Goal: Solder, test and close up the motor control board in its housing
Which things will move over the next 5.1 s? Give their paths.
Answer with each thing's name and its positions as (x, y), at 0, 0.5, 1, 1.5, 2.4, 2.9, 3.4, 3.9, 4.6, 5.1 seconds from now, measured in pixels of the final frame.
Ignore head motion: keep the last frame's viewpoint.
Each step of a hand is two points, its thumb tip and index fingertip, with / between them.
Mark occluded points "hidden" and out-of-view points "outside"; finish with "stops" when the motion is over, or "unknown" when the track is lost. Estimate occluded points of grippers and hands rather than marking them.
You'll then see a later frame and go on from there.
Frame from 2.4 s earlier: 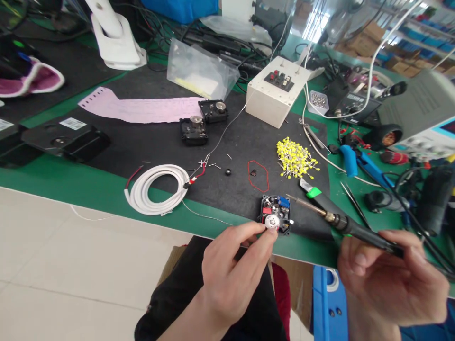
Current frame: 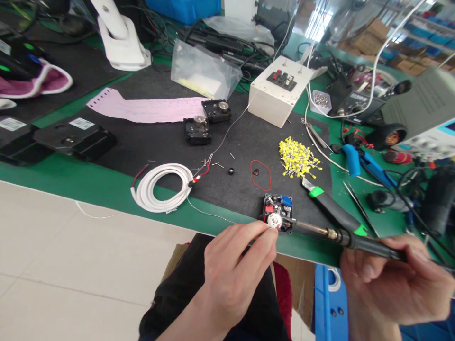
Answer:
black soldering iron: (357, 242) (357, 241) (357, 240) (351, 237) (324, 183) (321, 188) (346, 205) (360, 233) (345, 237) (344, 238)
left hand: (264, 240)/(278, 234) (266, 240)/(278, 235) (265, 240)/(278, 234) (261, 224)/(266, 222) (266, 222)/(274, 221) (275, 230)/(287, 233) (267, 242)/(272, 245) (268, 238)/(271, 243) stops
right hand: (417, 256)/(391, 242) (417, 258)/(392, 242) (416, 256)/(390, 242) (410, 254)/(385, 241) (301, 230)/(326, 209) (296, 233)/(322, 215) (367, 241)/(360, 226) (418, 252)/(387, 232) (394, 244)/(372, 233) (392, 245)/(370, 234)

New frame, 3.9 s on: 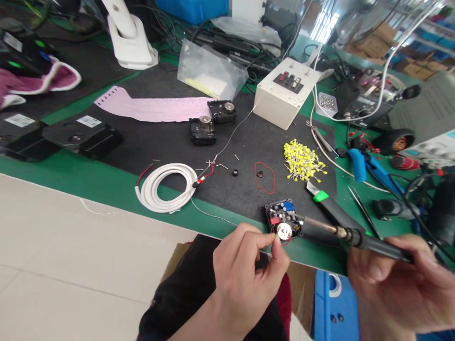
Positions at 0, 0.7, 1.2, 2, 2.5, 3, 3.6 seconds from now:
black soldering iron: (367, 241) (351, 244) (351, 245) (353, 245) (350, 244) (357, 244) (360, 244)
right hand: (428, 263)/(396, 241) (403, 254)/(380, 241) (401, 254)/(378, 243) (403, 252)/(380, 242) (401, 253)/(377, 242) (406, 252)/(385, 242) (409, 253)/(387, 243)

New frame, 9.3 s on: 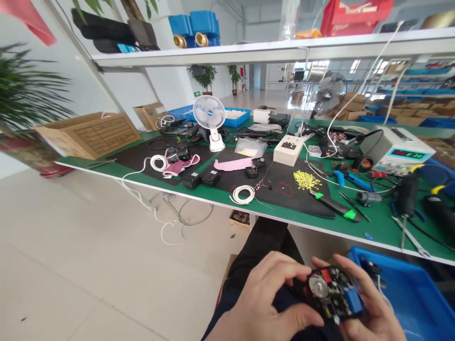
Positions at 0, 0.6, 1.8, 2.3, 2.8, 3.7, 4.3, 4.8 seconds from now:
motor control board in black housing: (333, 293) (238, 232) (290, 306) (277, 240) (286, 250) (282, 253) (281, 252) (284, 264)
coiled white cable with red and black leads: (243, 194) (243, 194) (291, 245) (307, 315) (309, 316) (313, 305) (317, 292) (321, 282)
left hand: (328, 332)/(311, 273) (250, 245)/(239, 220) outside/(289, 277) (260, 231)/(290, 245) (263, 239)/(304, 253) (265, 242)/(302, 251) (266, 251)/(291, 252) (311, 288)/(283, 250)
right hand: (349, 317)/(334, 261) (258, 209)/(262, 206) (308, 239)/(301, 240) (304, 293)/(297, 289) (303, 288)/(295, 285) (297, 288)/(288, 282) (311, 286)/(304, 269) (315, 298)/(308, 292)

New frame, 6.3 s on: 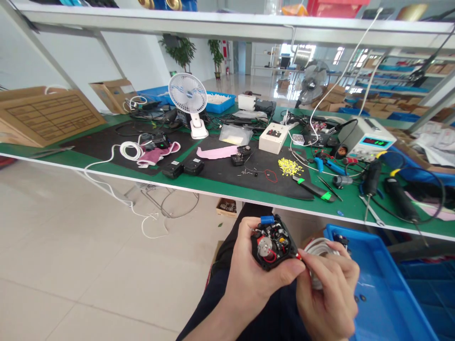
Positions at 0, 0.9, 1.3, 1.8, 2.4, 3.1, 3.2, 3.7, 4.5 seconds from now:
motor control board in black housing: (272, 242) (277, 243) (276, 242) (278, 243) (281, 245) (279, 241) (281, 242) (279, 230) (279, 226)
coiled white cable with red and black leads: (320, 256) (312, 265) (311, 265) (321, 257) (298, 303) (320, 254) (327, 254) (297, 285) (316, 272)
left hand: (301, 263)/(271, 231) (300, 271)/(269, 226) (300, 271)/(277, 229) (300, 260)/(279, 235) (300, 294)/(279, 224) (301, 277)/(274, 224) (302, 277)/(276, 228) (294, 261)/(283, 214) (285, 242)/(277, 218)
right hand: (302, 258)/(299, 256) (299, 264)/(297, 260) (298, 265)/(296, 263) (303, 261)/(300, 263) (295, 276)/(285, 279) (305, 261)/(296, 256) (308, 262)/(298, 256) (292, 261)/(286, 257) (296, 260)/(291, 253)

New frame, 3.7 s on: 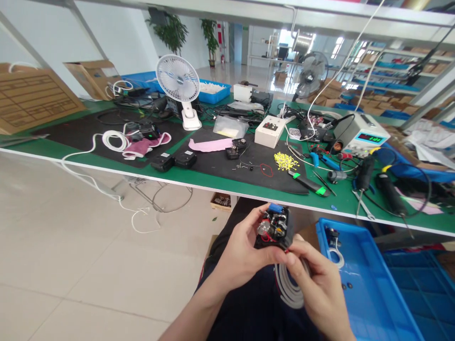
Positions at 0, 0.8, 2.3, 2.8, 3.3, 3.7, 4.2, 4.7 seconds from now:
motor control board in black housing: (275, 226) (274, 222) (297, 224) (289, 214) (299, 238) (301, 238) (293, 252) (297, 250)
coiled white cable with red and black leads: (291, 281) (312, 268) (287, 288) (279, 271) (267, 291) (268, 254) (248, 227) (240, 227)
left hand: (290, 258)/(279, 210) (280, 238)/(272, 213) (299, 257)/(296, 202) (289, 227)/(290, 214) (293, 253)/(299, 234) (292, 255)/(279, 243) (268, 242)/(283, 237) (269, 251)/(285, 245)
right hand: (287, 257)/(281, 253) (291, 256)/(286, 249) (296, 248)/(287, 262) (295, 241)/(278, 237) unknown

